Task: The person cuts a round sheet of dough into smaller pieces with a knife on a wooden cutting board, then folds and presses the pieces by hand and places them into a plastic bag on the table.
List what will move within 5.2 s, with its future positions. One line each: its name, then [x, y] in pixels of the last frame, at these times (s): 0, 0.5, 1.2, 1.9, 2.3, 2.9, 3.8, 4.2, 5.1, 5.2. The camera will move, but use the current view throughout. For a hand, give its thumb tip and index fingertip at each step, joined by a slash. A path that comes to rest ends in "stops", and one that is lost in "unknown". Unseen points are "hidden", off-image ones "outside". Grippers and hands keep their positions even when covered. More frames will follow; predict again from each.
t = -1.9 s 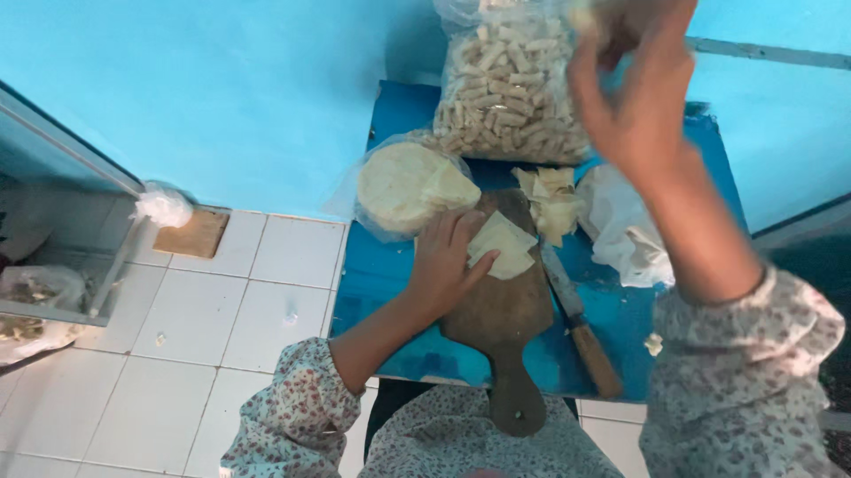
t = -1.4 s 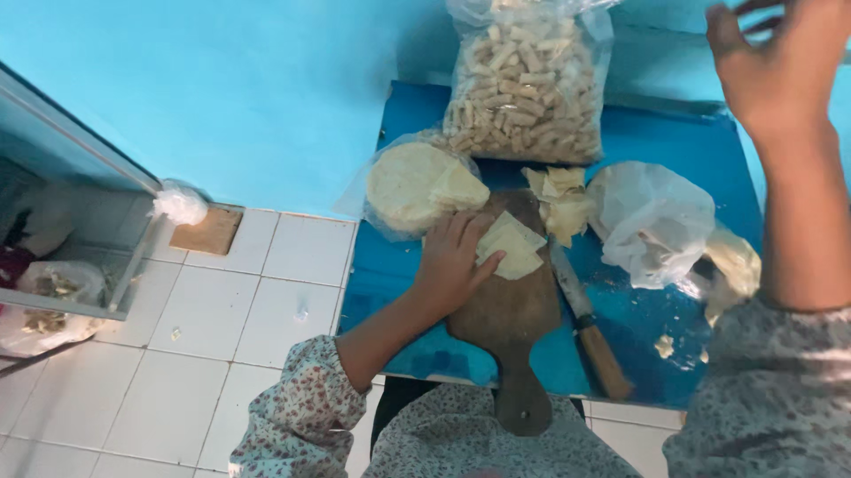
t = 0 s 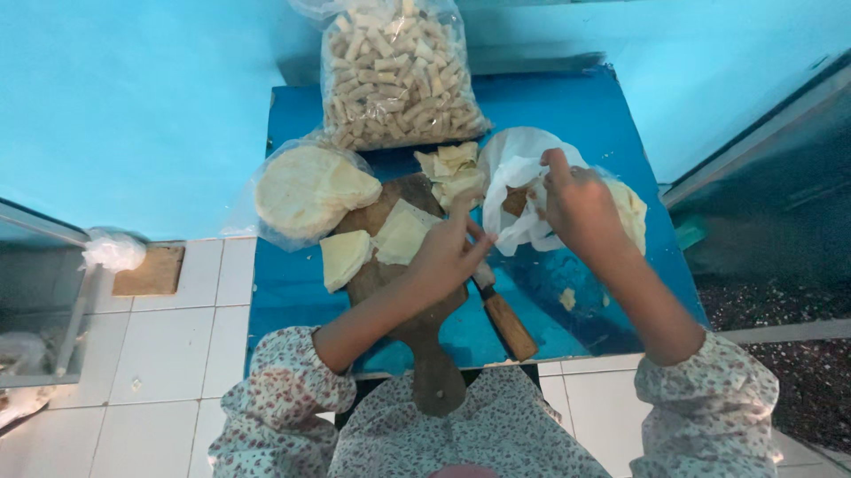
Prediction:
pale plastic spoon: hidden [549, 191] [460, 237] [439, 246] [583, 199] [559, 217] stops
left hand: [491, 240]/[477, 196] [414, 273]/[406, 245] [412, 258]/[395, 239] [406, 258]/[391, 238] [411, 250]/[405, 244] [426, 255]/[421, 249] [422, 257]/[422, 241] [422, 267]/[422, 255] [414, 249]/[416, 244] [413, 250]/[414, 245]
right hand: [547, 187]/[547, 165] [569, 182]/[587, 155] [495, 230]/[510, 206] [483, 259]/[467, 246] [615, 214]/[642, 208] [460, 242]/[455, 223] [443, 261]/[441, 239] [447, 267]/[443, 243] [435, 250]/[433, 226] [436, 250]/[432, 226]

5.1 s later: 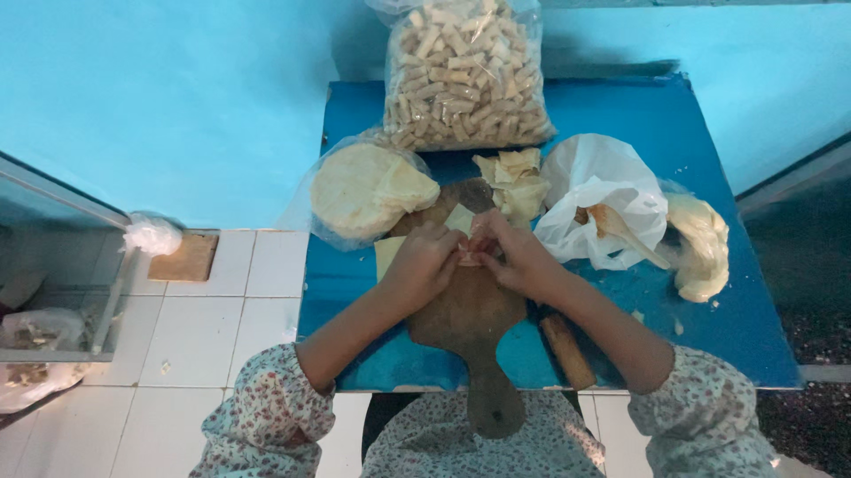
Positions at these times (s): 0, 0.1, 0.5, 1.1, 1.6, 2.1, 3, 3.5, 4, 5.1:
thin cut dough wrapper: [464, 231] [464, 231] [466, 232] [466, 233] [466, 231] [465, 229] [460, 213] [472, 122] hidden hidden
left hand: [458, 256]/[460, 251] [457, 256]/[458, 252] [457, 266]/[460, 256] [456, 260]/[457, 251] [457, 257]/[456, 248] [455, 263]/[456, 250] [453, 241]/[450, 207] [463, 225]/[445, 197] [472, 239]/[457, 212] [444, 244]/[438, 238]
right hand: [479, 258]/[479, 233] [480, 258]/[478, 233] [477, 264]/[478, 243] [485, 257]/[477, 231] [479, 256]/[471, 241] [475, 256]/[469, 238] [481, 235]/[471, 210] [485, 130]/[504, 79] unknown

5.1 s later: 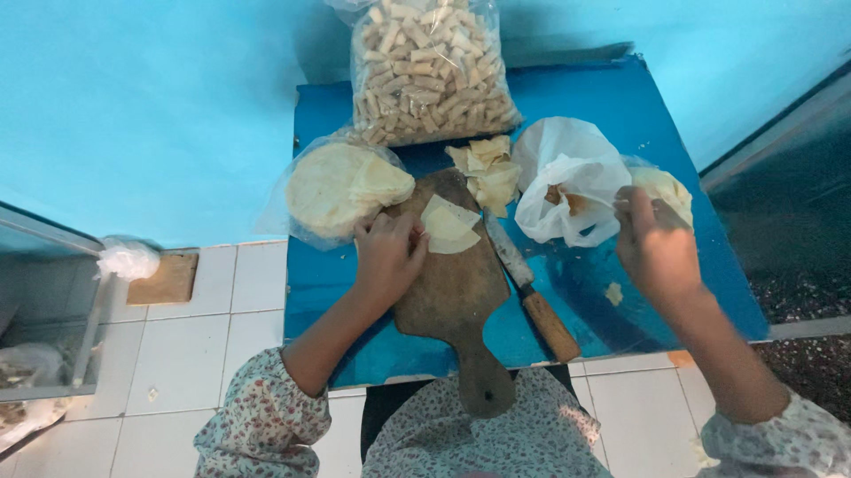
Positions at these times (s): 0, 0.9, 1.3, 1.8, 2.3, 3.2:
pale plastic spoon: [597, 200] [605, 211] [479, 229] [473, 235] [579, 196] [583, 179]
left hand: [426, 239]/[419, 233] [427, 237]/[424, 220] [435, 236]/[431, 214] [439, 238]/[438, 218] [435, 238]/[433, 219] [433, 235]/[431, 217]
right hand: [622, 216]/[625, 200] [642, 221]/[661, 191] [515, 230]/[525, 210] [521, 249]/[514, 239] [604, 191]/[610, 186] [597, 173]/[616, 158]

